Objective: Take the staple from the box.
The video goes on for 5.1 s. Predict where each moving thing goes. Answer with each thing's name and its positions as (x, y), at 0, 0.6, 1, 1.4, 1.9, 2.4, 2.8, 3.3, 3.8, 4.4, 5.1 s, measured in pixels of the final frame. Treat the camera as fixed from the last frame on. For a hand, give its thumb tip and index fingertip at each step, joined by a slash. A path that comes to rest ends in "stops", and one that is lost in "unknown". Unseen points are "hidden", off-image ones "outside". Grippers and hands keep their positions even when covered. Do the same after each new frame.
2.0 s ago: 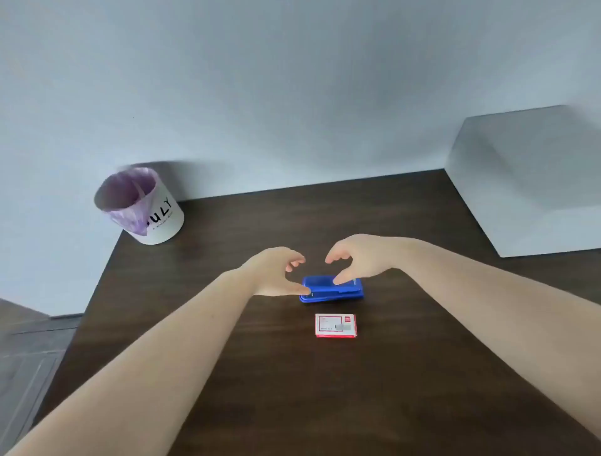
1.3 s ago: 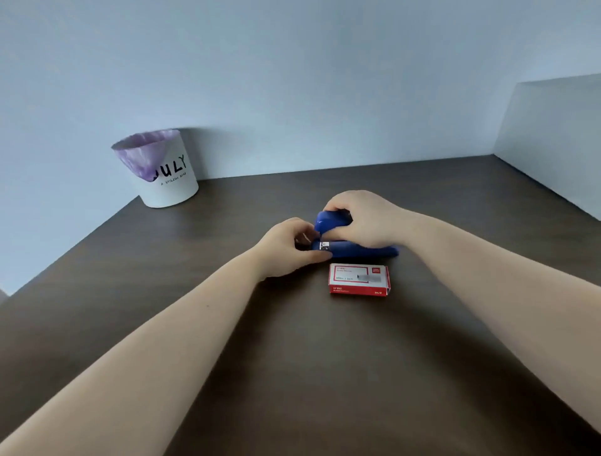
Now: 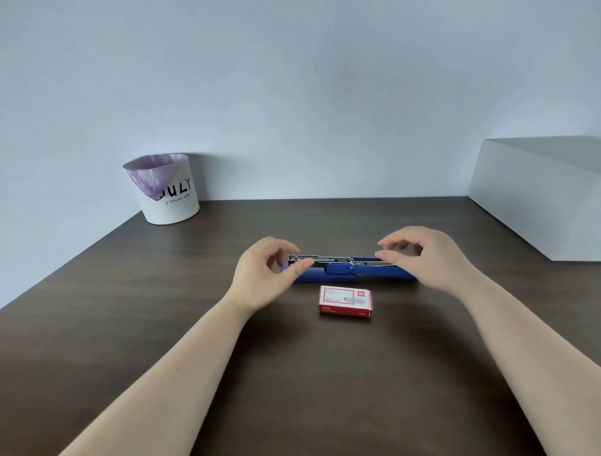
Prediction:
red and white staple box: (346, 301) (345, 300) (335, 290) (335, 275) (334, 276) (320, 271) (319, 278) (319, 279) (319, 281) (322, 285) (327, 290)
silver strip of staples: hidden hidden hidden hidden hidden (348, 286) (347, 290) (347, 287) (350, 275) (361, 269) (350, 280)
left hand: (308, 261)/(300, 250) (337, 307)/(339, 266) (329, 303)/(326, 276) (326, 294)/(323, 265) (325, 289)/(324, 261) (311, 285)/(310, 256) (310, 292)/(309, 264) (311, 295)/(309, 267) (312, 296)/(309, 269) (314, 300)/(312, 272) (322, 308)/(317, 279)
right hand: (377, 252)/(376, 244) (358, 318)/(350, 297) (353, 308)/(342, 286) (361, 294)/(348, 266) (355, 278)/(346, 270) (369, 280)/(362, 275) (353, 287)/(348, 272) (349, 282)/(349, 291) (354, 277)/(354, 275) (372, 270)/(362, 266) (351, 289)/(342, 275)

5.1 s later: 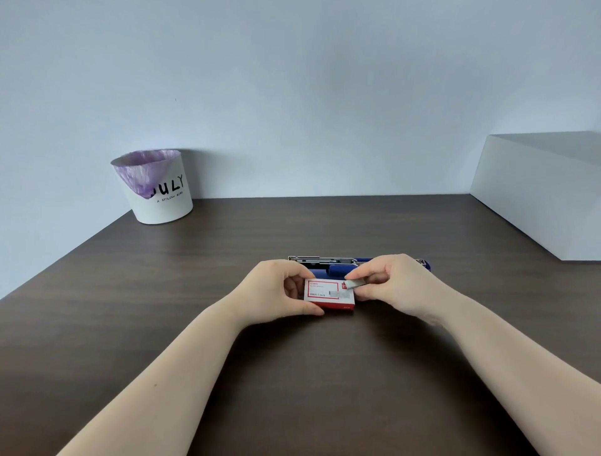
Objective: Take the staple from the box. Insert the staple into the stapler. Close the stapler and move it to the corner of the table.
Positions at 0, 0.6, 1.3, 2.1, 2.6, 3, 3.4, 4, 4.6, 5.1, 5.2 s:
blue stapler: (340, 267) (340, 267) (320, 277) (317, 276) (311, 277) (327, 276) (328, 273) (308, 268) (320, 268) (422, 226) (436, 216)
silver strip of staples: (355, 283) (337, 255) (324, 259) hidden hidden hidden hidden hidden hidden hidden hidden
left hand: (325, 313)/(319, 282) (322, 310)/(316, 283) (295, 277)/(294, 251) (294, 278)/(294, 253) (294, 280)/(294, 255) (295, 281)/(294, 255) (294, 281)/(291, 256) (294, 280)/(285, 255) (295, 281)/(285, 257) (360, 210)/(351, 218) (380, 208)/(370, 214)
right hand: (355, 293)/(346, 278) (341, 256)/(338, 254) (325, 256)/(324, 258) (344, 258)/(340, 272) (324, 257)/(310, 265) (369, 284)/(374, 266) (379, 251)/(376, 220) (316, 261)/(310, 249) (349, 261)/(345, 251) (435, 235)/(437, 234) (449, 225)/(450, 226)

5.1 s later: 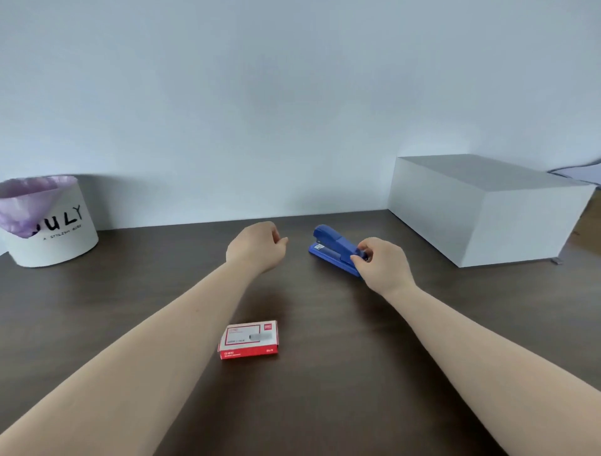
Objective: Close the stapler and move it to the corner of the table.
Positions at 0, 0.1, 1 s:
blue stapler: (338, 251) (352, 241) (386, 206)
left hand: (283, 236)/(276, 244) (304, 232)/(296, 238) (353, 225)/(347, 227)
right hand: (356, 255)/(358, 253) (368, 244)/(370, 244) (390, 212)/(396, 221)

